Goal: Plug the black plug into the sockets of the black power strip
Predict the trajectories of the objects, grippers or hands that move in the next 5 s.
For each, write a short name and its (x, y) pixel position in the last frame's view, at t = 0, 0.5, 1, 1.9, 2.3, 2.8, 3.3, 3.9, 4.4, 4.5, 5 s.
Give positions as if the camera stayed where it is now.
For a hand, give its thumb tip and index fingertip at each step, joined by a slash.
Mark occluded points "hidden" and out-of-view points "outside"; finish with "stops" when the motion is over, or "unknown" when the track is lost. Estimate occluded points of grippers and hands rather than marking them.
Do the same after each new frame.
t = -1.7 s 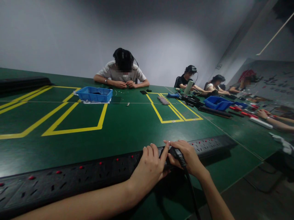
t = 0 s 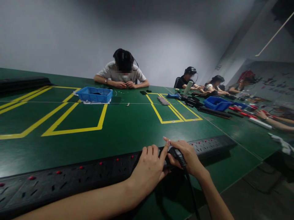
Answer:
black plug with cord: (177, 155) (178, 155) (178, 154) (178, 154) (177, 155) (178, 155) (211, 137) (173, 150) (166, 156) stops
left hand: (167, 166)/(169, 141) (168, 166)/(169, 141) (168, 165)/(169, 141) (168, 166)/(170, 141) (167, 166)/(169, 142) (167, 166)/(169, 142) (168, 167)/(169, 141) (157, 169)/(158, 143) (157, 169)/(158, 142) (157, 168)/(158, 141) (157, 168)/(162, 143)
right hand: (170, 152)/(165, 137) (171, 153)/(165, 136) (171, 153)/(165, 137) (171, 153)/(165, 137) (171, 152)/(164, 138) (171, 153)/(165, 139) (214, 134)/(206, 130) (164, 145)/(166, 147) (163, 154)/(163, 153) (162, 153)/(162, 154) (160, 158)/(155, 139)

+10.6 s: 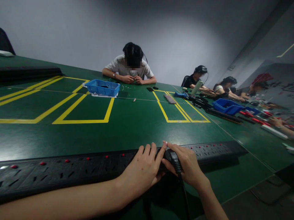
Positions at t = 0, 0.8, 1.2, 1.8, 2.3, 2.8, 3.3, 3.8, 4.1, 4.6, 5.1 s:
right hand: (165, 159)/(164, 143) (165, 158)/(164, 143) (165, 159)/(164, 143) (165, 158)/(164, 143) (165, 159)/(164, 144) (165, 158)/(164, 143) (165, 159)/(164, 142) (165, 158)/(165, 144) (165, 158)/(168, 151) stops

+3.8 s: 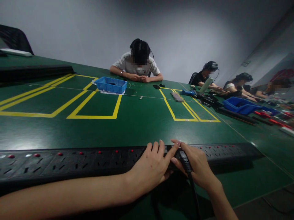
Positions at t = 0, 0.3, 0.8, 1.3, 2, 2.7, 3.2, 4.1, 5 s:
black plug with cord: (182, 157) (182, 157) (181, 157) (181, 157) (180, 156) (182, 157) (181, 156) (170, 152) (166, 155)
left hand: (170, 167)/(179, 141) (170, 166)/(178, 141) (170, 166)/(177, 141) (170, 166)/(176, 141) (170, 165)/(174, 139) (170, 166)/(174, 139) (171, 167)/(173, 139) (163, 171)/(159, 139) (164, 170)/(162, 139)
right hand: (173, 157)/(173, 143) (173, 156)/(176, 149) (173, 156)/(175, 149) (173, 156)/(174, 149) (175, 155)/(174, 135) (175, 156)/(173, 135) (184, 153)/(183, 146) (162, 148)/(164, 149) (161, 161)/(162, 146)

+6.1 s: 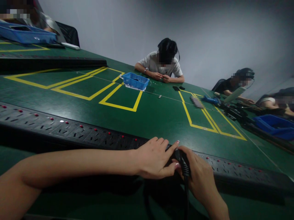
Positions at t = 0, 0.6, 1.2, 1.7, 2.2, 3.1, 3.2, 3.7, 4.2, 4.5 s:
left hand: (179, 166)/(179, 142) (174, 160)/(179, 142) (173, 161)/(179, 142) (178, 164)/(179, 142) (178, 162)/(179, 143) (177, 162)/(179, 143) (178, 162)/(179, 143) (178, 159)/(180, 144) (178, 160)/(179, 146) (175, 155)/(178, 146)
right hand: (177, 162)/(178, 149) (176, 161)/(178, 149) (176, 162)/(177, 148) (180, 162)/(178, 148) (180, 161)/(178, 148) (179, 161)/(178, 148) (179, 161)/(178, 148) (179, 161)/(178, 148) (179, 160)/(178, 150) (183, 157)/(182, 149)

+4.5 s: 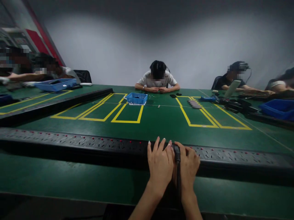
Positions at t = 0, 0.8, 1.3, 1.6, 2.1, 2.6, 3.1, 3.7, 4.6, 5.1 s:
left hand: (167, 147)/(171, 141) (167, 149)/(171, 140) (166, 150)/(170, 140) (166, 151)/(170, 141) (166, 150)/(170, 140) (167, 150)/(171, 141) (168, 155)/(171, 142) (167, 160)/(170, 143) stops
right hand: (175, 148)/(176, 143) (174, 150)/(176, 142) (181, 152)/(184, 143) (179, 153)/(182, 144) (175, 152)/(177, 142) (176, 153)/(179, 141) (172, 151)/(177, 142) (172, 151)/(175, 143) (172, 150)/(172, 143) (171, 149)/(172, 143)

